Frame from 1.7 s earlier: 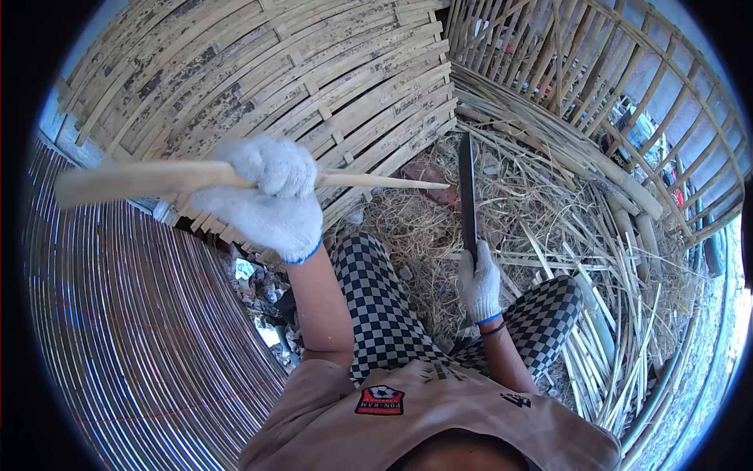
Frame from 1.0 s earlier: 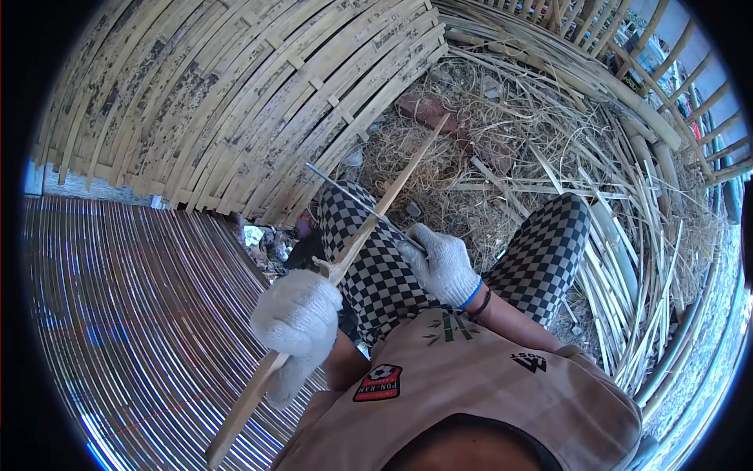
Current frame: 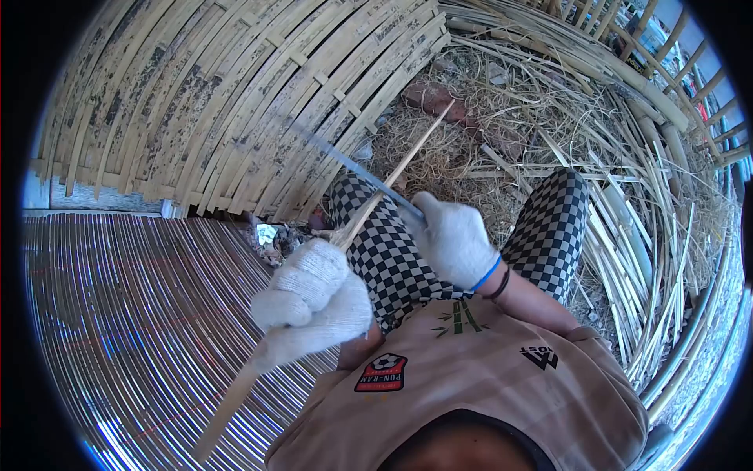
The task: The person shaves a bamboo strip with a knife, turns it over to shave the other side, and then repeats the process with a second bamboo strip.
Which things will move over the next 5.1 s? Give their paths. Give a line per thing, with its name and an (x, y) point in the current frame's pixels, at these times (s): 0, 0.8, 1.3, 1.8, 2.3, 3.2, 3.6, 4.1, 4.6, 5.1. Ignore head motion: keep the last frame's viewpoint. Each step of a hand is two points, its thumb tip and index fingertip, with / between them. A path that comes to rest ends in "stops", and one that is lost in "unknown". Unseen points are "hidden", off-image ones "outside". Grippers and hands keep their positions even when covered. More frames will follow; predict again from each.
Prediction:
long bamboo strip: (346, 235) (348, 232) (349, 231) (347, 207) (343, 178) (364, 166) (357, 156) (365, 180) (349, 177) (324, 187)
long knife with metal handle: (374, 181) (365, 187) (376, 173) (432, 120) (434, 117) (442, 115) (467, 132) (474, 132) (466, 129) (449, 133)
left hand: (249, 368)/(304, 315) (247, 368)/(305, 314) (246, 369)/(305, 317) (228, 357)/(286, 301) (194, 317)/(272, 268) (192, 314)/(279, 265) (171, 278)/(265, 249) (210, 344)/(286, 275) (177, 285)/(271, 266) (169, 290)/(251, 266)
right hand: (408, 217)/(422, 217) (400, 221)/(413, 218) (406, 187)/(417, 193) (436, 141)/(447, 160) (443, 123)/(453, 140) (455, 131)/(461, 140) (456, 149)/(460, 149) (472, 140)/(472, 148) (464, 125)/(461, 143) (450, 133)/(453, 156)

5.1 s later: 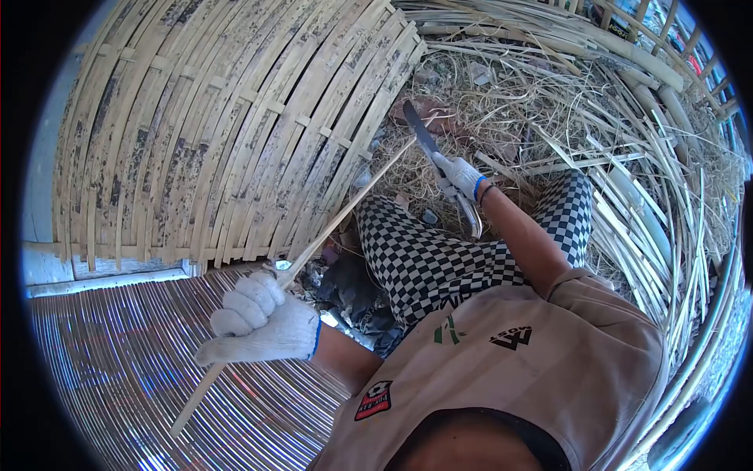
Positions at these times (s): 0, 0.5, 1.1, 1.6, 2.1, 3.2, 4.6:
long bamboo strip: (301, 261) (298, 267) (303, 279) (302, 287) (299, 300) (324, 247) (345, 231)
long knife with metal handle: (434, 154) (427, 161) (407, 165) (391, 188) (379, 201) (417, 183) (386, 196)
left hand: (197, 362)/(254, 337) (209, 368)/(263, 340) (221, 369)/(274, 352) (230, 375)/(276, 353) (242, 383)/(283, 358) (259, 307)/(307, 292) (271, 284)/(318, 275)
right hand: (436, 153)/(442, 177) (428, 161)/(435, 181) (413, 157)/(422, 178) (399, 181)/(414, 206) (381, 203)/(394, 232) (419, 184)/(423, 212) (397, 200)/(404, 231)

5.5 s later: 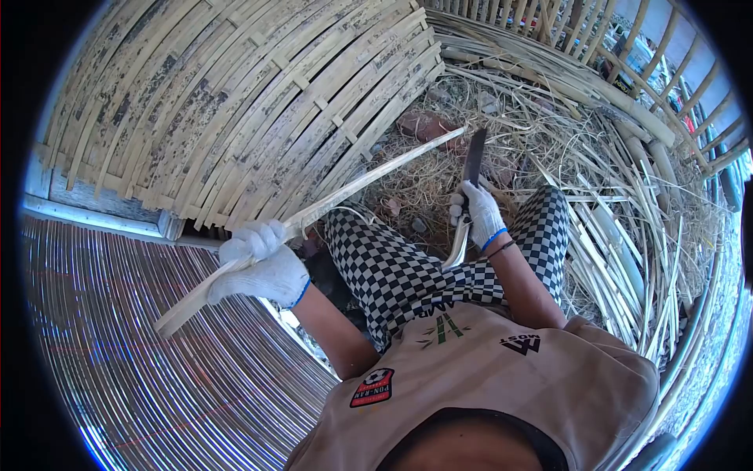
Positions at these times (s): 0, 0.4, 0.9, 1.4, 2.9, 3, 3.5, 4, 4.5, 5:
long bamboo strip: (306, 217) (315, 214) (326, 212) (339, 200) (322, 181) (318, 179) (305, 188) (318, 176) (337, 153) (562, 33)
long knife with metal handle: (471, 179) (367, 186) (375, 176) (372, 185) (446, 139) (437, 137) (463, 147) (474, 159) (479, 183) (479, 183)
left hand: (211, 311)/(252, 261) (191, 325)/(250, 278) (198, 334)/(267, 280) (190, 331)/(271, 264) (150, 304)/(232, 247) (148, 295)/(227, 241) (142, 293)/(215, 248) (144, 291)/(218, 242) (155, 295)/(195, 254) (393, 110)/(401, 115)
right hand: (464, 181)/(459, 189) (400, 209)/(409, 201) (403, 211)/(419, 208) (410, 206)/(426, 206) (454, 161)/(460, 160) (449, 161)/(454, 158) (463, 163)/(467, 162) (470, 173)/(476, 175) (488, 124)/(465, 124) (580, 21)/(561, 15)

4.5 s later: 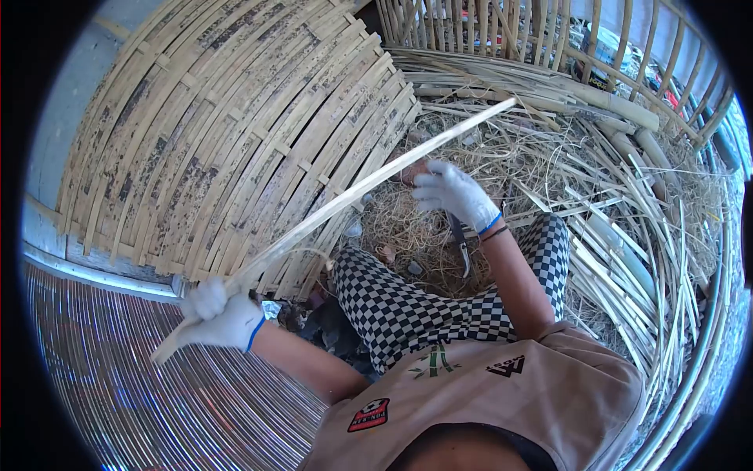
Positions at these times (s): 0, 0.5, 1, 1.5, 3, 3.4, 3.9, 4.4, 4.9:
long bamboo strip: (308, 224) (481, 66) (272, 113) (273, 200) (273, 146) (279, 150) (278, 183) (274, 203) (270, 217)
long knife with metal handle: (455, 227) (455, 227) (455, 227) (453, 220) (454, 140) (450, 179) (449, 203) (429, 199) (381, 180)
left hand: (173, 348)/(202, 317) (353, 175)/(366, 175) (190, 20)/(246, 38) (176, 241)/(234, 214) (162, 164)/(225, 146) (187, 142)/(237, 148) (187, 189)/(236, 190) (189, 217)/(241, 206) (191, 224)/(239, 224)
right hand: (446, 169)/(429, 171) (496, 46)/(476, 46) (365, 107)/(374, 90) (454, 257)/(467, 247) (461, 191)/(468, 189) (450, 195)/(458, 201) (454, 227)/(454, 238) (434, 263)/(444, 256) (398, 219)/(404, 210)

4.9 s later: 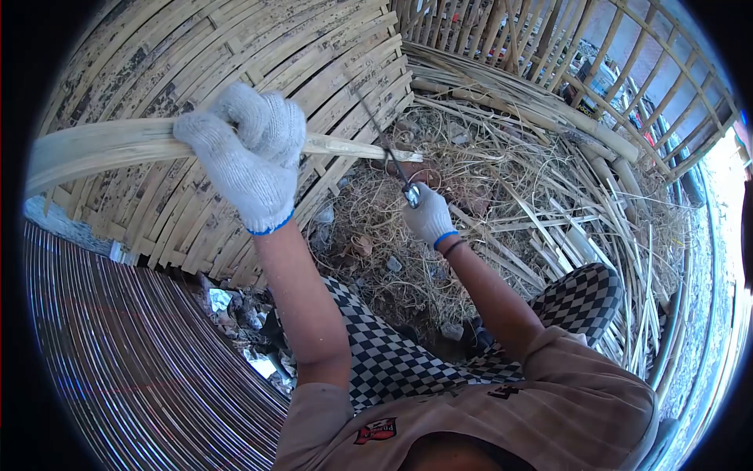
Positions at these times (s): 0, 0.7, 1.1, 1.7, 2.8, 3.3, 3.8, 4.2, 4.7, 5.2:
long bamboo strip: (306, 142) (323, 127) (385, 11) (399, 37) (365, 49) (362, 46) (364, 52) (365, 53) (357, 57) (370, 60)
long knife with metal handle: (392, 155) (410, 153) (425, 135) (422, 159) (428, 190) (407, 112) (416, 117) (417, 169) (426, 194) (405, 112)
left hand: (162, 126)/(242, 147) (145, 113)/(242, 127) outside outside outside outside outside outside outside outside
right hand: (405, 203)/(411, 194) (421, 198)/(424, 193) (417, 185)/(418, 181) (409, 199)/(411, 193) (423, 229)/(425, 229) (407, 167)/(403, 160) (411, 174)/(406, 170) (402, 204)/(405, 204) (417, 222)/(415, 225) (406, 171)/(403, 167)

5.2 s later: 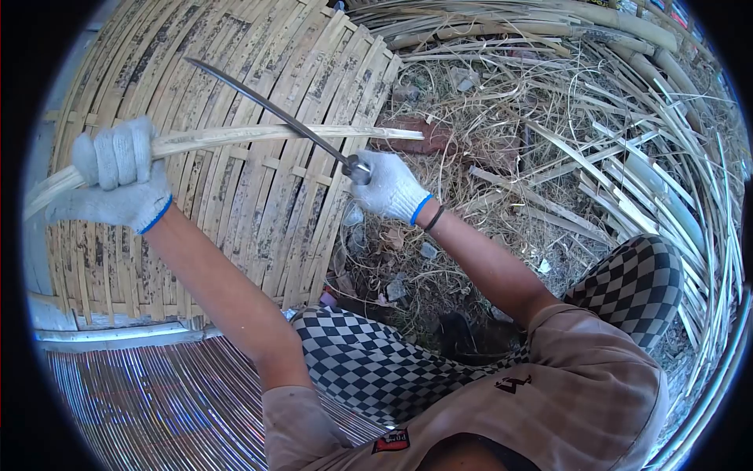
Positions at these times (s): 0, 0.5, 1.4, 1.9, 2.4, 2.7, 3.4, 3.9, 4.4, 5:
long bamboo strip: (206, 139) (208, 142) (208, 149) (210, 149) (213, 145) (214, 145) (214, 134) (211, 125) (207, 109) (208, 121)
long knife with metal handle: (306, 132) (297, 148) (294, 144) (313, 136) (351, 135) (423, 157) (431, 170) (437, 174) (302, 130) (357, 139)
left hand: (46, 217)/(94, 189) (57, 212)/(100, 191) (63, 192)/(104, 197) (66, 187)/(105, 199) (70, 177)/(106, 192) (67, 180)/(105, 197) (63, 163)/(101, 178) (63, 150)/(100, 166) unknown
right hand: (363, 177)/(362, 172) (360, 185)/(356, 181) (343, 186)/(337, 180) (351, 174)/(350, 172) (377, 178)/(375, 171) (428, 184)/(429, 184) (436, 203)/(438, 202) (439, 207)/(440, 208) (356, 175)/(355, 171) (378, 179)/(378, 177)

